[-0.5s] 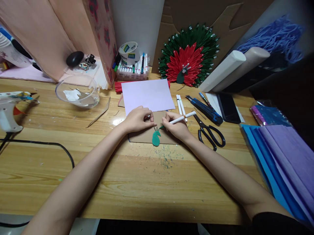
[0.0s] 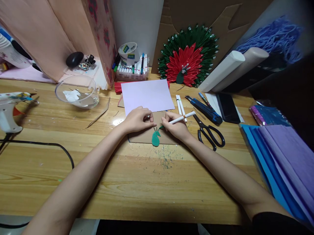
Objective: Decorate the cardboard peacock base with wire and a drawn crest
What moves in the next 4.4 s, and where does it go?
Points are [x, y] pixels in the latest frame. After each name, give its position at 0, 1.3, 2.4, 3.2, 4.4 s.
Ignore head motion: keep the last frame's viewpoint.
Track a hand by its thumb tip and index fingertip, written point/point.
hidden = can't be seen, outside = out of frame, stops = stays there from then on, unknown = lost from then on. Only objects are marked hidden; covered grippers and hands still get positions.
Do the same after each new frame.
right hand: [161, 120]/[169, 126] [160, 118]/[167, 125] [156, 121]/[164, 126] [155, 122]/[162, 127] [155, 123]/[162, 127]

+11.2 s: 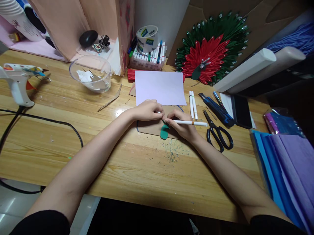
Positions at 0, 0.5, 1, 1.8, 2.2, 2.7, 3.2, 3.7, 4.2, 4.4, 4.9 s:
white marker with green tip: [187, 123] [196, 114] [189, 115] [193, 111] [188, 114] [188, 114] [188, 114] [188, 114] [191, 113] [187, 114] [190, 113]
right hand: [165, 120]/[168, 122] [177, 108]/[178, 118] [169, 113]/[175, 121] [176, 107]/[180, 118] [171, 113]/[177, 122] [170, 113]/[176, 122] [170, 113]/[177, 122] [171, 113]/[177, 122] [173, 112]/[179, 120] stops

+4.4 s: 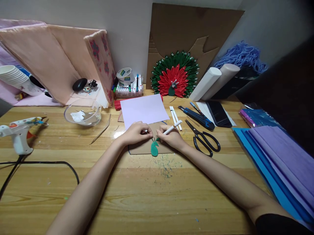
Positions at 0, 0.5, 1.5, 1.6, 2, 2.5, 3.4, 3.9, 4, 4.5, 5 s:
white marker with green tip: [170, 130] [172, 129] [171, 129] [172, 128] [169, 130] [172, 124] [169, 134] [180, 116] [184, 117] [182, 119] [182, 119]
lilac paper sheet: [144, 110] [144, 110] [144, 110] [144, 110] [144, 110] [144, 110] [144, 110] [144, 110] [144, 110] [143, 111] [150, 113]
left hand: [153, 135]/[152, 136] [153, 135]/[152, 135] [153, 136]/[152, 136] [153, 136]/[151, 136] [153, 135]/[151, 136] [145, 122]/[150, 119] [152, 132]/[154, 129] [141, 122]/[145, 119] [139, 121]/[143, 120] [125, 119]/[119, 112] [132, 121]/[127, 112]
right hand: [157, 132]/[164, 138] [158, 130]/[164, 137] [158, 130]/[164, 136] [157, 130]/[164, 137] [156, 131]/[164, 138] [163, 122]/[161, 122] [160, 134]/[157, 134] [181, 116]/[173, 113] [186, 116]/[177, 114] [186, 115]/[181, 113] [173, 123]/[169, 119]

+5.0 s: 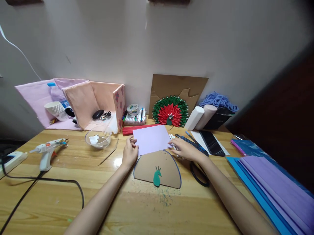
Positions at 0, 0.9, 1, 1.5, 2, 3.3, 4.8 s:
folded purple crepe paper: [276, 187] [276, 187] [276, 187] [292, 192] outside [175, 132] [133, 118]
left hand: [137, 146]/[134, 137] [141, 146]/[143, 140] [142, 145]/[142, 138] [179, 150]/[176, 138] [269, 212]/[266, 205] [188, 131]/[183, 135] [142, 125]/[138, 128]
right hand: [172, 150]/[168, 145] [170, 148]/[166, 142] [176, 149]/[171, 142] [291, 201]/outside outside [202, 159]/[194, 151] [161, 168]/[163, 172]

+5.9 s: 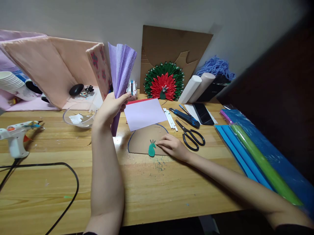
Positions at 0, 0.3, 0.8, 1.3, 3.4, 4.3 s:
folded purple crepe paper: [119, 86] [118, 87] [118, 91] [129, 102] [145, 104] [195, 112]
left hand: [133, 95]/[124, 99] [132, 95]/[122, 100] [133, 97]/[126, 102] [136, 110]/[130, 111] unknown
right hand: [160, 145]/[156, 145] [159, 147]/[154, 145] [160, 145]/[154, 143] [164, 131]/[158, 127] [147, 109]/[143, 111] [194, 123]/[194, 117]

